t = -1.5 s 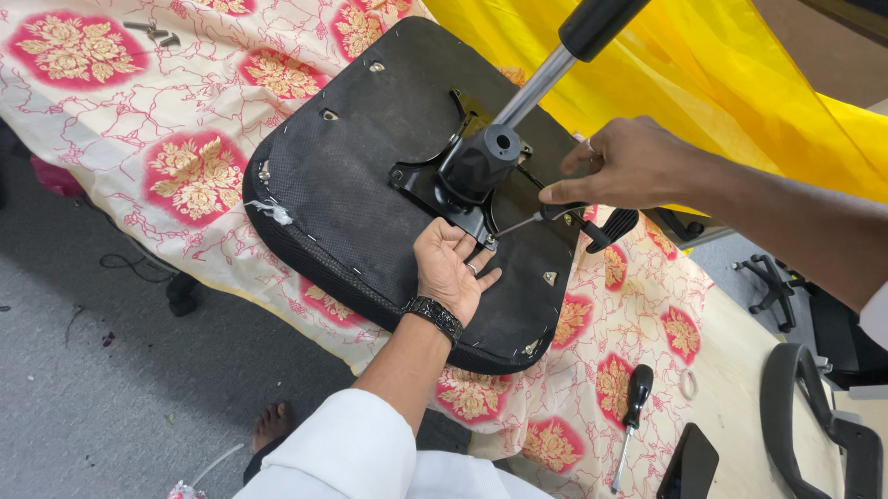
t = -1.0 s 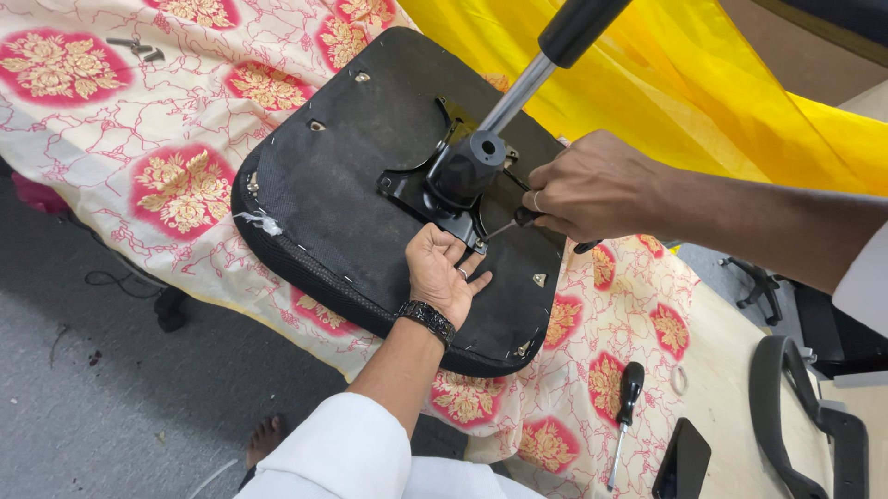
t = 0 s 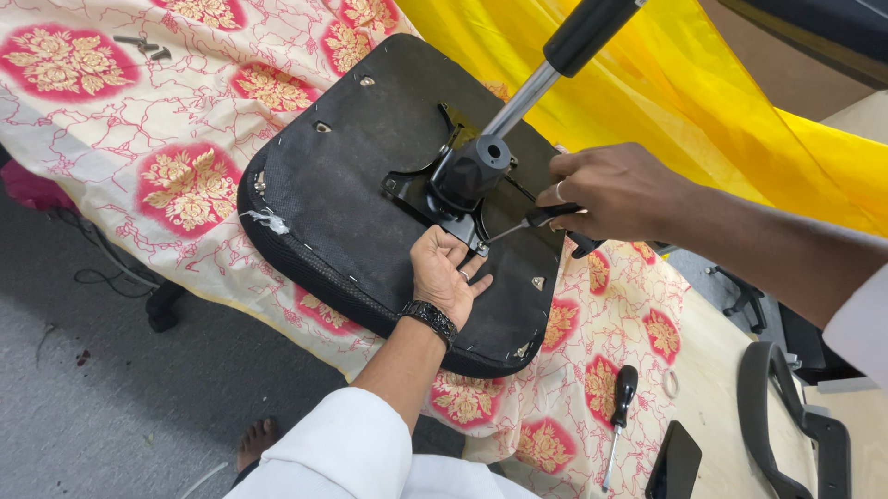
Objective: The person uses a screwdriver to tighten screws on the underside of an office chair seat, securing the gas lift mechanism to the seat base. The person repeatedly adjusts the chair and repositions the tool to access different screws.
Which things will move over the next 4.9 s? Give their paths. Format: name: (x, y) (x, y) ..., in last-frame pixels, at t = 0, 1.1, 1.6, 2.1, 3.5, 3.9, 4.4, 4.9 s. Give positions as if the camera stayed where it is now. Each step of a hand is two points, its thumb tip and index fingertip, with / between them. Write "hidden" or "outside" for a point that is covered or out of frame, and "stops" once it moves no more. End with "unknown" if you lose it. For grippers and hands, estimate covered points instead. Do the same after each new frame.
black-handled screwdriver: (536, 218) (506, 223) (508, 223) (510, 234) (509, 251) (512, 261) (567, 265) (580, 245)
chair gas lift with black mounting plate and lever: (476, 168) (476, 171) (470, 168) (457, 172) stops
left hand: (449, 236)/(469, 234) (468, 237)/(478, 244) (474, 228)/(472, 239) (466, 224)/(461, 238) (475, 242)/(462, 242) (472, 245)/(457, 242) (471, 244)/(458, 240) (465, 225)/(463, 234)
right hand: (563, 227)/(543, 205) (476, 231)/(485, 247) (483, 242)/(488, 250) (487, 247)/(486, 259) (499, 266)/(488, 267) (497, 279)/(503, 272) (584, 275)/(586, 271) (606, 232)/(616, 229)

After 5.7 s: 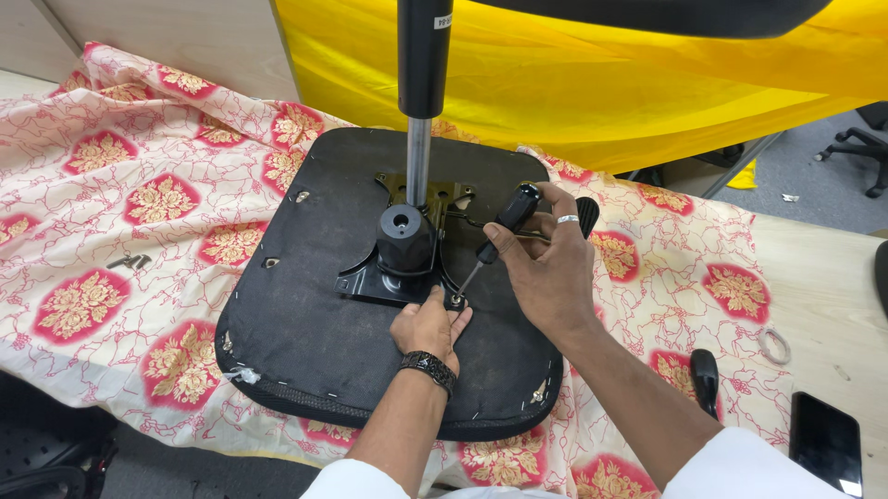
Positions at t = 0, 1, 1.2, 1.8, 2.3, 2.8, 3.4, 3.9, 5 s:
black-handled screwdriver: (495, 244) (461, 245) (468, 239) (476, 249) (465, 269) (463, 252) (465, 250) (470, 260) (476, 240)
left hand: (437, 287)/(444, 297) (443, 289)/(446, 291) (444, 290)/(444, 294) (452, 297)/(443, 298) (451, 300)/(442, 298) (456, 303)/(443, 298) (456, 302)/(445, 299) (455, 296)/(445, 296) (444, 283)/(441, 291)
right hand: (491, 228)/(531, 191) (450, 222)/(458, 184) (463, 213)/(475, 179) (477, 226)/(490, 192) (466, 205)/(459, 217) (450, 182)/(462, 221) (453, 190)/(462, 218) (477, 202)/(478, 217) (477, 176)/(478, 179)

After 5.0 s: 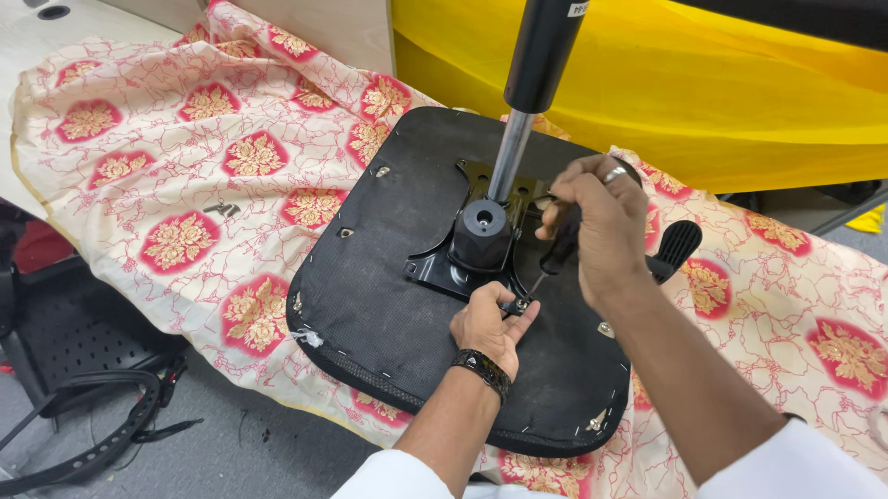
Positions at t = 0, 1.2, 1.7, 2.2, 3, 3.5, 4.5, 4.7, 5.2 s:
black-handled screwdriver: (558, 252) (562, 257) (553, 271) (567, 266) (562, 261) (550, 265) (564, 267) (577, 264) (554, 275)
left hand: (507, 287)/(502, 294) (485, 282)/(494, 295) (480, 283)/(495, 293) (480, 281)/(502, 289) (485, 281)/(488, 299) (482, 288)/(489, 294) (484, 289)/(490, 297) (483, 288)/(492, 296) (475, 276)/(496, 289)
right hand: (573, 184)/(574, 187) (572, 157)/(600, 210) (623, 162)/(607, 229) (633, 158)/(606, 196) (549, 231)/(606, 251) (576, 273)/(579, 245) (563, 277)/(559, 237) (571, 258)/(604, 267) (577, 294)/(554, 269)

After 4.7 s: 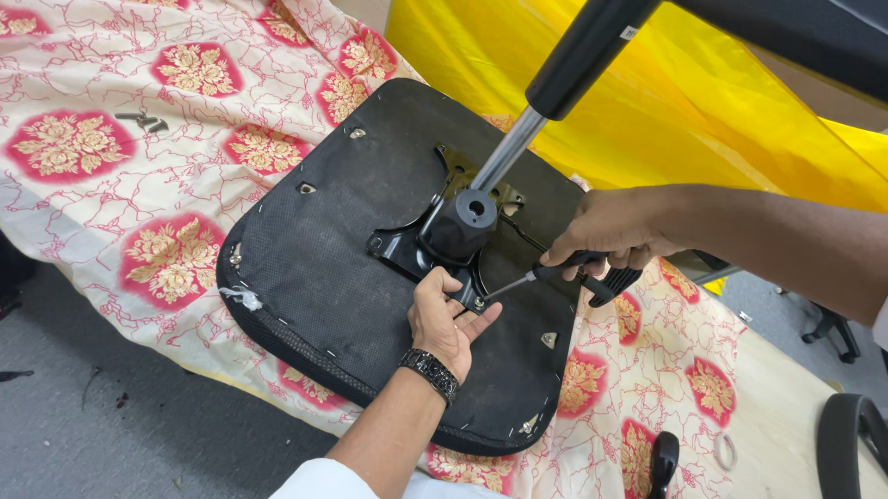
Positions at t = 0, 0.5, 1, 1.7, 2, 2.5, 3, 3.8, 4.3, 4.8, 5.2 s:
black-handled screwdriver: (547, 270) (529, 277) (532, 278) (537, 287) (536, 287) (553, 294) (549, 268) (568, 288) (579, 318) (499, 320) (584, 360)
left hand: (453, 276)/(458, 285) (445, 262)/(460, 279) (468, 279)/(460, 297) (465, 295)/(460, 303) (465, 295)/(461, 302) (465, 296)/(461, 302) (465, 294)/(461, 302) (466, 294)/(462, 301) (463, 293)/(461, 303) (467, 289)/(469, 298) (459, 294)/(458, 298)
right hand: (544, 264)/(570, 278) (549, 300)/(529, 271) (531, 271)/(547, 258) (539, 281)/(585, 295) (546, 285)/(578, 285) (558, 281)/(566, 287) (542, 221)/(556, 234) (593, 274)/(607, 295) (580, 348)/(556, 346) (483, 340)/(469, 334) (590, 369)/(577, 382)

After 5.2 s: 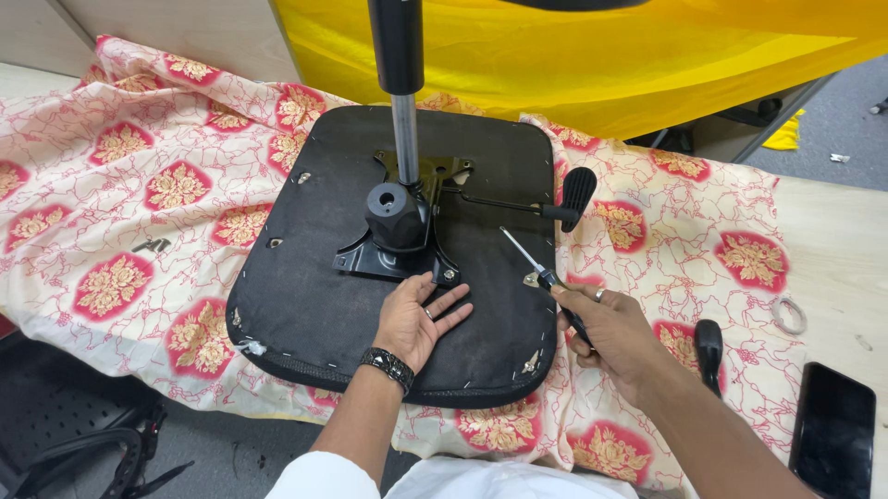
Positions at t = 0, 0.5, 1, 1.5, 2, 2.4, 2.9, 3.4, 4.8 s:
black-handled screwdriver: (551, 284) (541, 308) (515, 299) (518, 304) (534, 306) (513, 301) (501, 278) (494, 212) (447, 195)
left hand: (427, 274)/(435, 277) (426, 268)/(436, 271) (431, 273)/(431, 281) (429, 274)/(427, 282) (429, 273)/(425, 283) (430, 273)/(425, 283) (431, 271)/(429, 281) (429, 272)/(432, 278) (411, 255)/(441, 273)
right hand: (556, 290)/(555, 307) (546, 311)/(540, 323) (519, 301)/(518, 322) (519, 302)/(517, 328) (506, 296)/(515, 329) (491, 305)/(501, 319) (502, 287)/(512, 286) (456, 235)/(473, 252) (418, 205)/(433, 227)

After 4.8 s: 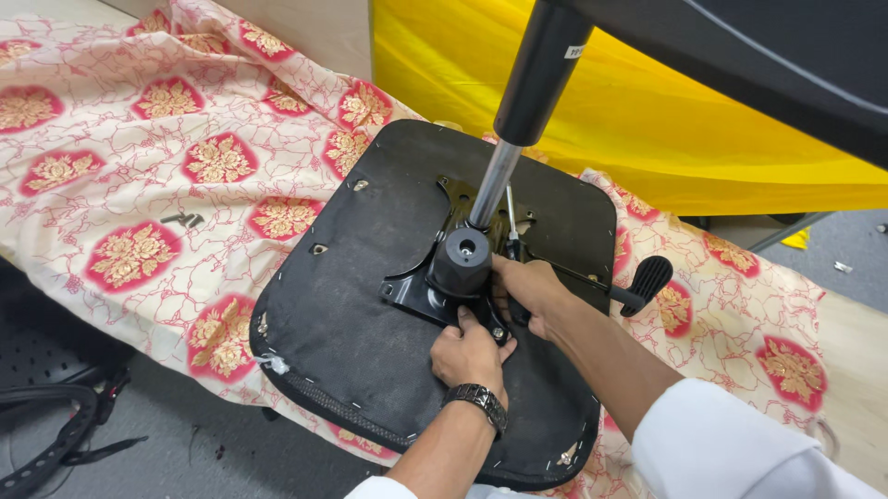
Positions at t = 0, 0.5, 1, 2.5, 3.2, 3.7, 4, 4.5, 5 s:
black-handled screwdriver: (515, 249) (577, 311) (570, 306) (535, 301) (519, 300) (533, 304) (533, 300) (541, 300) (557, 291)
right hand: (481, 252)/(491, 279) (590, 308)/(590, 333) (573, 297)/(597, 287) (534, 292)/(578, 291) (526, 317)/(548, 288) (555, 315)/(569, 290) (518, 319)/(532, 283) (562, 312)/(569, 292) (541, 276)/(583, 291)

